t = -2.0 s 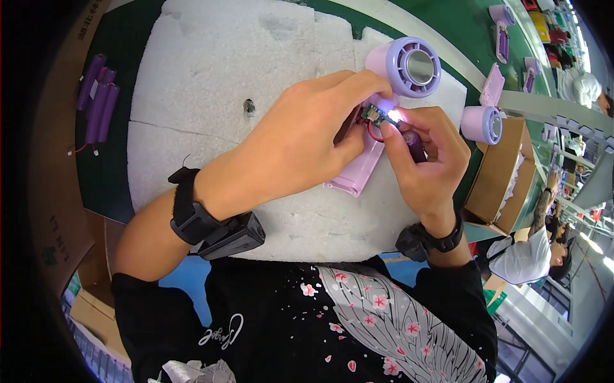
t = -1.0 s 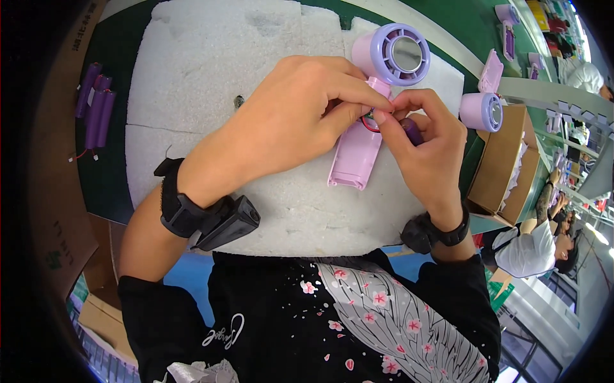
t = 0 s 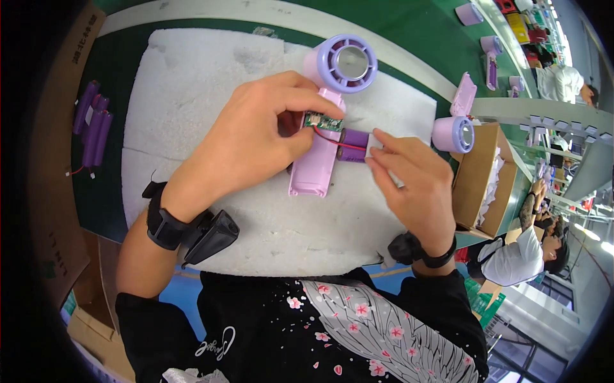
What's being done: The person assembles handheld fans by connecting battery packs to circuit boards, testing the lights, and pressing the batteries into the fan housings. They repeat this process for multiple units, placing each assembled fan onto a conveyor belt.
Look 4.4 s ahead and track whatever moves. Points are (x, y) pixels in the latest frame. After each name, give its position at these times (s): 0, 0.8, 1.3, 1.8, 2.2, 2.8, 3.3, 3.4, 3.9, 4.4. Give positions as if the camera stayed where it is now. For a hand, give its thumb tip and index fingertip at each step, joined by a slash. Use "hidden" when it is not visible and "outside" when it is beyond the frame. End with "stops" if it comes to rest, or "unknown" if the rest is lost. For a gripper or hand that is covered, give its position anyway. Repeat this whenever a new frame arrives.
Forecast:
lilac handheld fan housing: (329, 103) (324, 106) (323, 97) (330, 93) (358, 99) (345, 147) (344, 91) (337, 90) (326, 97) (324, 100)
purple battery pack: (357, 146) (353, 148) (360, 143) (360, 143) (360, 143) (360, 143) (370, 135) (366, 138) (368, 180) (338, 183)
lilac handheld fan housing: hidden outside outside outside outside (145, 37) (127, 59) stops
small green circuit board: (323, 122) (318, 122) (317, 114) (323, 108) (349, 119) (347, 112) (334, 111) (331, 110) (325, 120) (332, 123)
left hand: (297, 131)/(331, 116) (295, 130)/(327, 115) (296, 122)/(329, 105) (303, 118)/(333, 100) (334, 123)/(361, 109) (332, 117)/(352, 104) (324, 119)/(349, 102) (319, 120)/(344, 102) (314, 131)/(336, 106) (312, 133)/(337, 110)
right hand: (374, 161)/(377, 152) (366, 161)/(370, 155) (419, 123)/(424, 115) outside outside (184, 32)/outside (361, 158)/(364, 108) (355, 159)/(358, 109) (380, 228)/(352, 130) (341, 216)/(336, 149)

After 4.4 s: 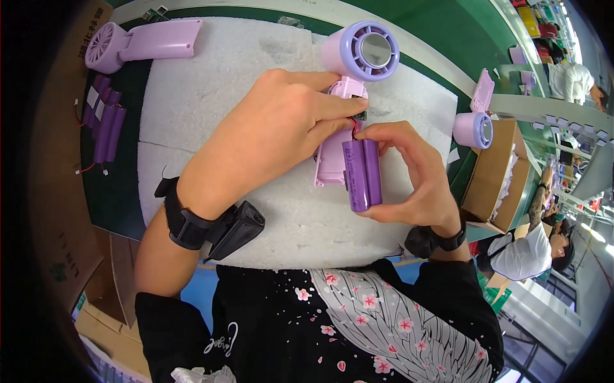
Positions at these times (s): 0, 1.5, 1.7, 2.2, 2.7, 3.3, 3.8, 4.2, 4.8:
lilac handheld fan housing: (349, 90) (351, 82) (365, 88) (374, 82) (365, 91) (371, 104) outside stops
purple battery pack: (363, 174) (343, 149) (356, 156) (360, 155) (351, 157) (355, 157) (424, 1) stops
purple battery pack: (109, 135) (109, 135) (109, 135) (109, 135) (109, 135) (109, 135) (109, 135) (119, 132) (84, 150)
small green circuit board: (359, 114) (349, 110) (360, 116) (363, 112) (356, 117) (357, 131) hidden hidden hidden
left hand: (338, 124)/(363, 101) (329, 153)/(357, 101) (338, 157)/(366, 106) (346, 154)/(378, 102) (338, 156)/(364, 108) (350, 161)/(377, 119) (267, 83)/(267, 37) (132, 141)/(117, 114) (98, 141)/(86, 120)
right hand: (364, 208)/(362, 141) (342, 183)/(364, 136) (348, 188)/(378, 148) (345, 189)/(386, 155) (355, 160)/(368, 124) (352, 186)/(361, 148) (378, 103)/(390, 75) (359, 115)/(364, 100) (353, 114)/(355, 102)

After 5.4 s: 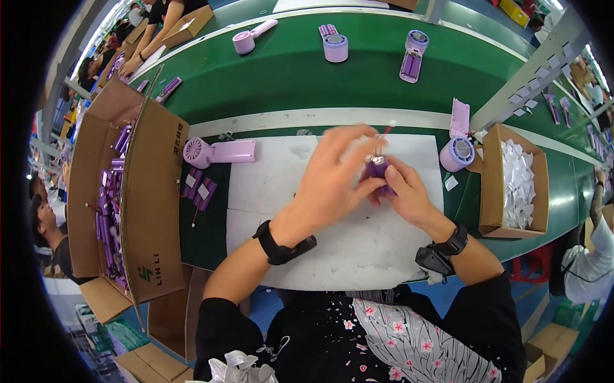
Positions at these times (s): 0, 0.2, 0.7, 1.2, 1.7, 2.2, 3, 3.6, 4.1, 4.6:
lilac handheld fan housing: (251, 36) (251, 36) (251, 36) (253, 29) (288, 4) (355, 176) (372, 169) (374, 173) stops
purple battery pack: (380, 175) (378, 174) (376, 178) (359, 180) (374, 160) (389, 170) (382, 191) (382, 196) (400, 177) (391, 203)
small green circuit board: hidden hidden hidden hidden hidden (333, 191) (354, 193) (358, 194) (356, 188) (353, 187)
left hand: (379, 182)/(386, 145) (379, 178)/(378, 149) (355, 152)/(347, 127) (262, 42)/(254, 24) outside (357, 140)/(339, 135) (354, 202)/(356, 188) (345, 199)/(362, 184) (355, 203)/(363, 191) (357, 204)/(365, 190)
right hand: (382, 175)/(365, 172) (381, 171)/(376, 160) (377, 180)/(377, 162) (350, 188)/(348, 165) (366, 160)/(362, 143) (361, 180)/(370, 160) (373, 193)/(370, 179) (373, 201)/(370, 186) (388, 186)/(394, 170) (378, 198)/(383, 197)

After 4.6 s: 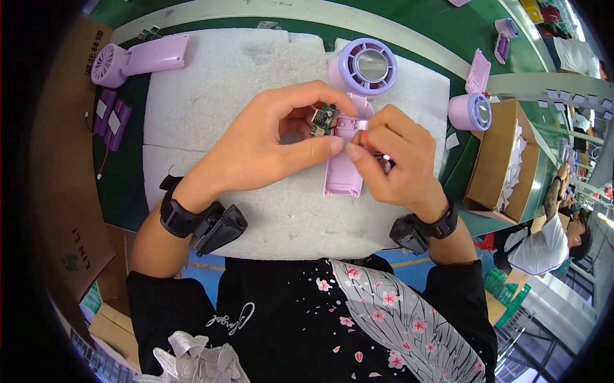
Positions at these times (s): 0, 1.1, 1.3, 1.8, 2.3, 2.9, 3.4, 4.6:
purple battery pack: (386, 161) (384, 137) (382, 137) (384, 139) (382, 138) (387, 134) (388, 131) (406, 147)
small green circuit board: (324, 120) (321, 110) (320, 108) (327, 112) (348, 115) (353, 116) (357, 111) (366, 123)
left hand: (328, 145)/(342, 127) (313, 137)/(322, 101) (313, 134)/(326, 97) (308, 139)/(327, 105) (315, 129)/(336, 102) (318, 124)/(337, 105) (325, 121)/(340, 103) (337, 128)/(358, 111)
right hand: (358, 141)/(365, 142) (346, 136)/(345, 127) (346, 138)/(345, 128) (350, 137)/(349, 127) (344, 130)/(355, 103) (346, 130)/(360, 100) (349, 123)/(362, 95) (378, 128)/(380, 114)

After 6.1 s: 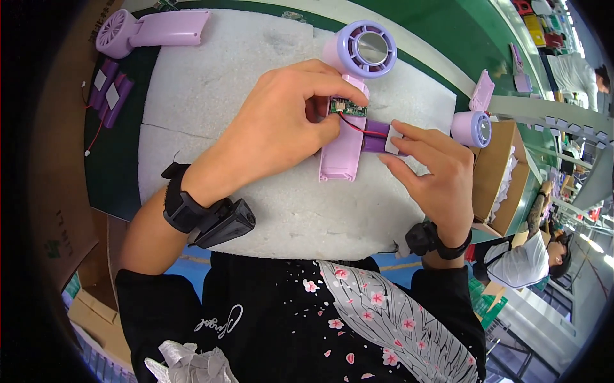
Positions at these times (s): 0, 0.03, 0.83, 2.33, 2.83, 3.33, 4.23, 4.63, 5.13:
lilac handheld fan housing: (353, 91) (353, 91) (336, 96) (346, 92) (347, 94) (350, 93) (354, 95) (356, 104) (364, 90)
purple battery pack: (381, 137) (381, 137) (375, 132) (362, 174) (339, 159) (343, 153) (333, 142) (334, 143) (341, 148)
small green circuit board: (347, 107) (348, 107) (336, 105) (351, 112) (353, 112) (355, 110) (330, 102) (328, 99) (337, 107)
left hand: (324, 116)/(355, 99) (324, 116)/(355, 100) (320, 116)/(347, 100) (327, 121)/(352, 102) (327, 120)/(358, 102) (329, 119)/(363, 104) (322, 139)/(342, 93) (319, 133)/(337, 91) (330, 143)/(350, 96)
right hand: (396, 148)/(397, 140) (396, 149)/(397, 141) (407, 141)/(415, 131) (366, 211)/(356, 139) (341, 185)/(347, 141) (341, 180)/(354, 159) (325, 170)/(341, 100) (326, 168)/(335, 106) (331, 177)/(348, 112)

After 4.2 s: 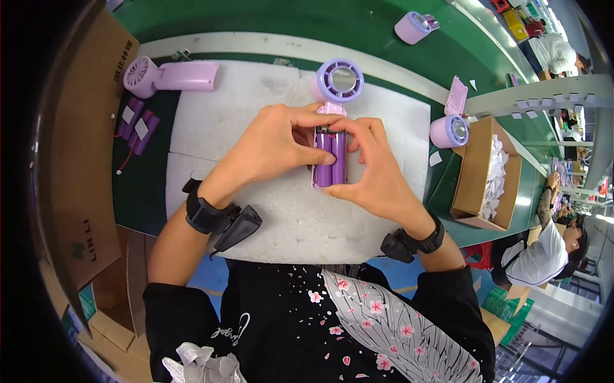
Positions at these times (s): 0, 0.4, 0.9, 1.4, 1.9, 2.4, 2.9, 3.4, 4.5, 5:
lilac handheld fan housing: (167, 77) (167, 77) (167, 77) (167, 77) (167, 77) (167, 77) (167, 77) (167, 77) (366, 128) (447, 95)
lilac handheld fan housing: (333, 113) (334, 117) (336, 113) (336, 114) (337, 112) (336, 112) (341, 125) (365, 104) (448, 18) (448, 18)
purple battery pack: (330, 159) (331, 160) (335, 162) (336, 162) (335, 159) (334, 160) (337, 172) (355, 145) (438, 21) (438, 21)
small green circuit board: (327, 129) (326, 128) (333, 133) (335, 132) (334, 130) (330, 130) (341, 141) (366, 112) hidden hidden
left hand: (324, 162)/(337, 121) (321, 157)/(333, 121) (330, 164)/(343, 123) (334, 165)/(344, 122) (334, 168)/(345, 123) (334, 164)/(341, 120) (338, 172)/(352, 130) (340, 148)/(352, 105) (317, 130)/(322, 106) (178, 144)/(173, 116)
right hand: (329, 189)/(335, 127) (331, 187)/(332, 133) (334, 193)/(343, 136) (337, 192)/(346, 135) (333, 192)/(345, 132) (333, 174)/(337, 134) (349, 161)/(348, 145) (361, 159)/(373, 122) (353, 156)/(354, 107) (435, 120)/(449, 86)

